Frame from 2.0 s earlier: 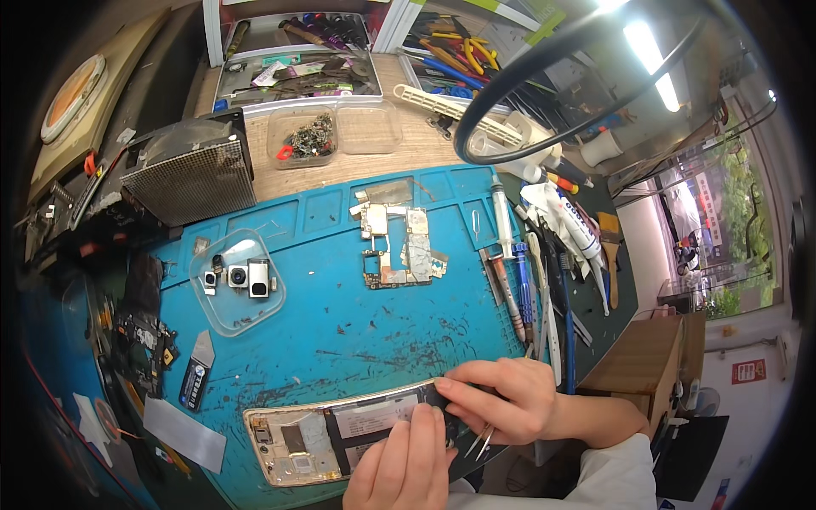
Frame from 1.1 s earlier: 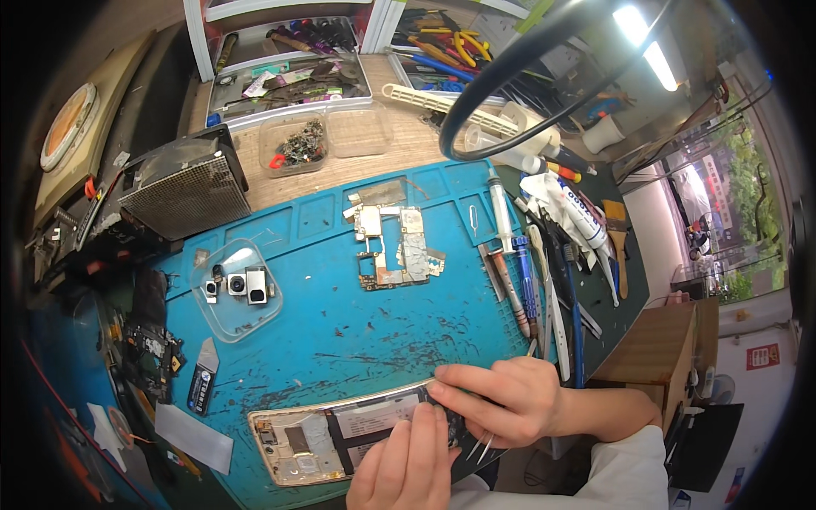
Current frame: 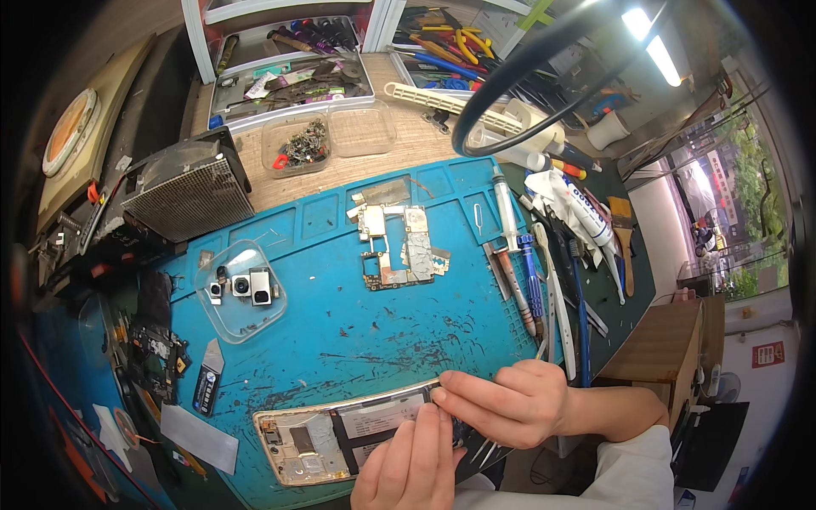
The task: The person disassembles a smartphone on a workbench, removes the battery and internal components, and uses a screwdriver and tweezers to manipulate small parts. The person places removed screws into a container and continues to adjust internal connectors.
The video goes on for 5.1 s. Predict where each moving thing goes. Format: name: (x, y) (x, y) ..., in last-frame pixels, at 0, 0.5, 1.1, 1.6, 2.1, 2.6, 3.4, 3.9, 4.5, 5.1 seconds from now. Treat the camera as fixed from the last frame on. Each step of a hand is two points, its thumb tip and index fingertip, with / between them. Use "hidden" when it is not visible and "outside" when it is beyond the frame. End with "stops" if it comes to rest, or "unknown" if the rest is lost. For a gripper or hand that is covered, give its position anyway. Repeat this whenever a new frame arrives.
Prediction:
metal tweezers: (487, 449) (483, 449) (478, 455) (470, 451) (467, 445) (464, 445) (463, 444) (458, 445) stops
left hand: (453, 447)/(438, 415) (450, 450)/(436, 417) (440, 451)/(430, 416) (435, 447)/(426, 413) (417, 451)/(397, 398) (403, 460)/(400, 395) (383, 402)/(400, 397) (387, 401)/(417, 411) (383, 406)/(405, 410) (391, 414)/(406, 405)
right hand: (474, 405)/(442, 391) (471, 403)/(442, 388) (469, 410)/(438, 389) (463, 411)/(442, 384) (460, 408)/(441, 379) (457, 409)/(438, 379) (459, 406)/(441, 381) (456, 408)/(445, 384) stops

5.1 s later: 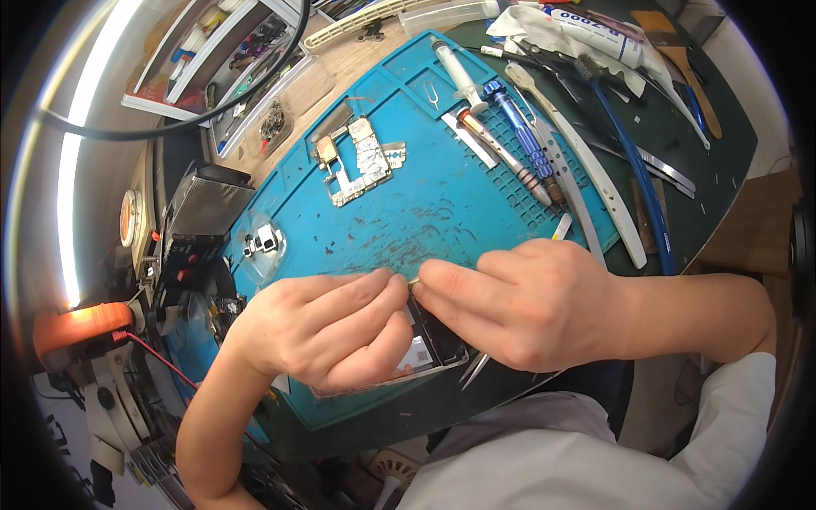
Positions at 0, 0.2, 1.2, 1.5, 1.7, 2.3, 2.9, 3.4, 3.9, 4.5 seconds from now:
metal tweezers: (477, 366) (479, 365) (482, 361) (486, 362) (486, 363) (494, 368) (494, 376) (494, 376) (501, 364) (513, 346)
left hand: (391, 325)/(390, 313) (386, 318)/(384, 315) (384, 309)/(381, 316) (393, 318)/(396, 306) (377, 305)/(378, 303) (414, 395)/(407, 357) (402, 400)/(398, 365) (400, 405)/(400, 372) (404, 409)/(405, 373) (445, 426)/(424, 386)
right hand: (475, 320)/(453, 289) (475, 317)/(452, 288) (479, 313)/(441, 284) (481, 311)/(443, 285) (482, 312)/(442, 284) (491, 320)/(446, 295) (497, 318)/(444, 301) (498, 319)/(445, 302) (502, 313)/(445, 290) (506, 290)/(446, 279)

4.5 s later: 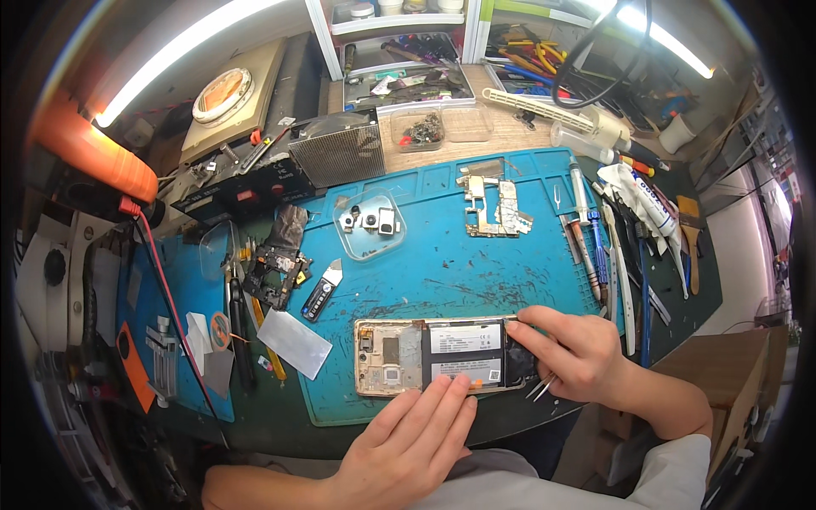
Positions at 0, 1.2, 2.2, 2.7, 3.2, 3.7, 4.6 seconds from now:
metal tweezers: (543, 386) (544, 388) (545, 400) stops
left hand: (459, 447)/(459, 406) (481, 442)/(466, 403) (481, 444)/(474, 404) stops
right hand: (542, 347)/(517, 324) (541, 348)/(518, 326) (545, 357)/(522, 332) (551, 362)/(525, 337) (557, 367)/(528, 341) (552, 364)/(522, 334) (552, 359)/(522, 332)

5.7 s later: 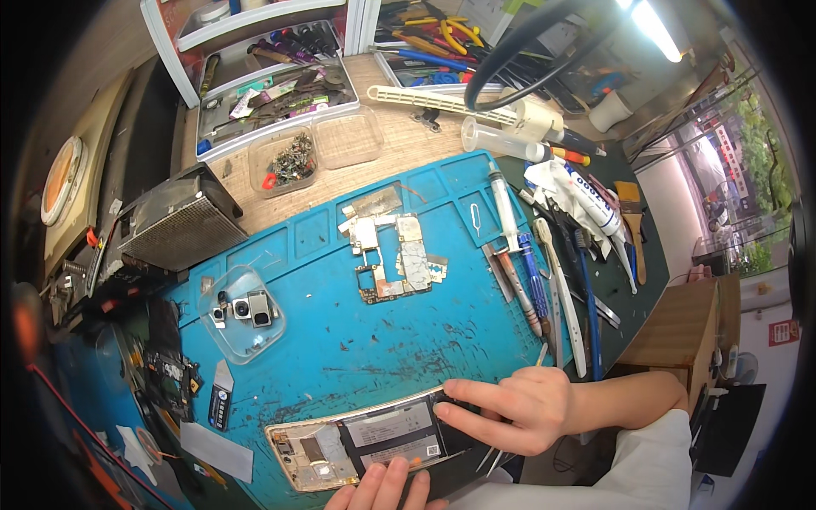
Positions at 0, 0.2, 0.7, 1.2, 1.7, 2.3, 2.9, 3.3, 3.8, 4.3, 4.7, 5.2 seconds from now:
rose-gold precision screwdriver: (523, 295) (523, 295) (523, 295) (523, 295) (507, 275) (490, 254) (450, 234) (500, 194) (501, 179) (460, 235) (441, 287) (443, 315)
left hand: (436, 503)/(416, 473) (437, 504)/(417, 473) (436, 505)/(418, 475) (434, 504)/(414, 475) (430, 492)/(412, 467) (419, 443)/(435, 421) (418, 413)/(399, 372) (440, 394)/(437, 386) (433, 367)/(418, 368) (369, 342)/(363, 307) (363, 345)/(354, 313) (369, 348)/(360, 317)
right hand: (477, 412)/(454, 401) (474, 410)/(451, 404) (480, 418)/(445, 406) (477, 421)/(445, 410) (509, 364)/(509, 355) (509, 273)/(510, 252) (468, 236)/(459, 199) (498, 215)/(530, 135) (507, 196)/(530, 128) (481, 247)/(505, 148) (445, 309)/(461, 205) (440, 332)/(469, 244)

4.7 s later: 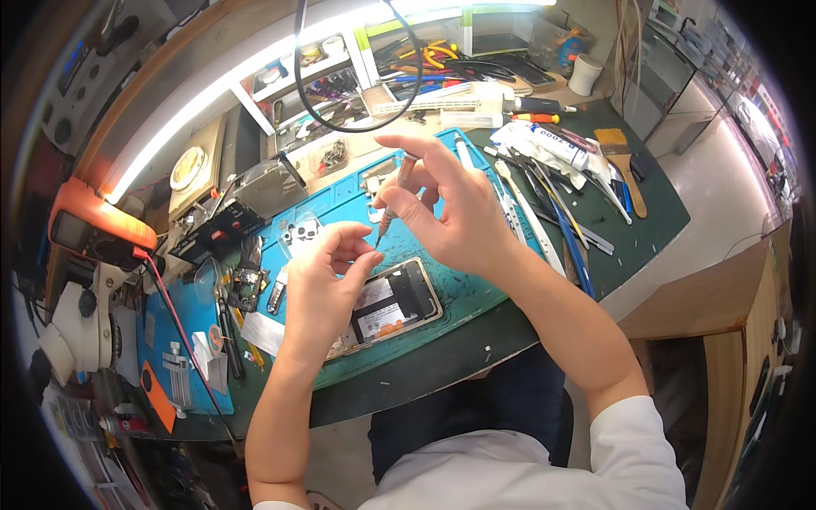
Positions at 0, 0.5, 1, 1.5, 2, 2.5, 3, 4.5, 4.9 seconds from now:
rose-gold precision screwdriver: (396, 194) (393, 204) (398, 200) (399, 200) (411, 196) (420, 210) (433, 225) (434, 235) (434, 242)
left hand: (373, 256)/(367, 233) (374, 255)/(368, 233) (372, 254)/(369, 233) (370, 253)/(366, 232) (383, 258)/(374, 235) (396, 264)/(385, 243) (405, 268)/(398, 247) (342, 244)/(337, 235) (352, 238)/(346, 237)
right hand: (388, 196)/(381, 142) (384, 206)/(375, 151) (391, 199)/(381, 146) (390, 202)/(383, 149) (400, 195)/(413, 149) (411, 212)/(413, 156) (425, 235)/(405, 179) (433, 253)/(398, 196) (425, 253)/(395, 187)

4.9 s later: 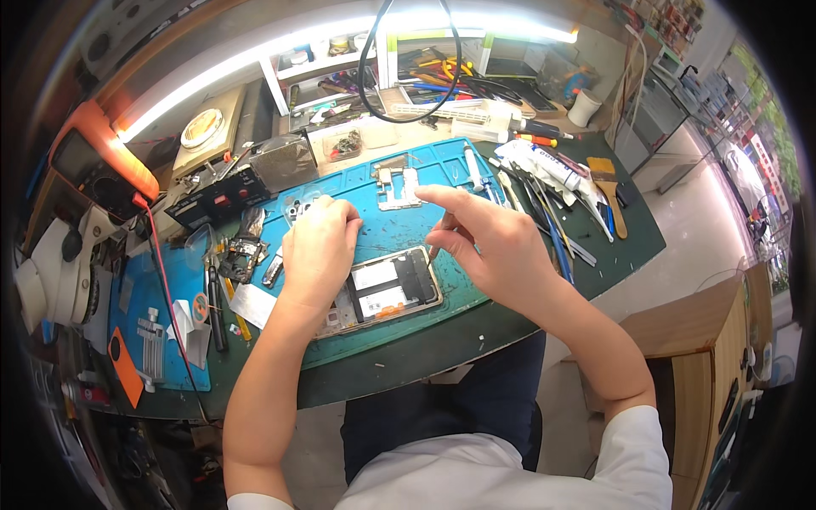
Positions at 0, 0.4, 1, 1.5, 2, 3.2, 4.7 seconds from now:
rose-gold precision screwdriver: (441, 232) (437, 226) (435, 225) (456, 213) (462, 209) (431, 258) (435, 244)
left hand: (354, 225)/(347, 223) (344, 217)/(338, 213) (379, 232)/(377, 210) (408, 255)/(407, 231) (406, 248)/(404, 227) (413, 281)/(425, 256) (417, 270)/(421, 257)
right hand: (433, 241)/(420, 174) (425, 247)/(409, 178) (431, 236)/(414, 178) (454, 216)/(464, 148) (471, 202)/(473, 158) (448, 267)/(426, 240) (436, 253)/(411, 203)

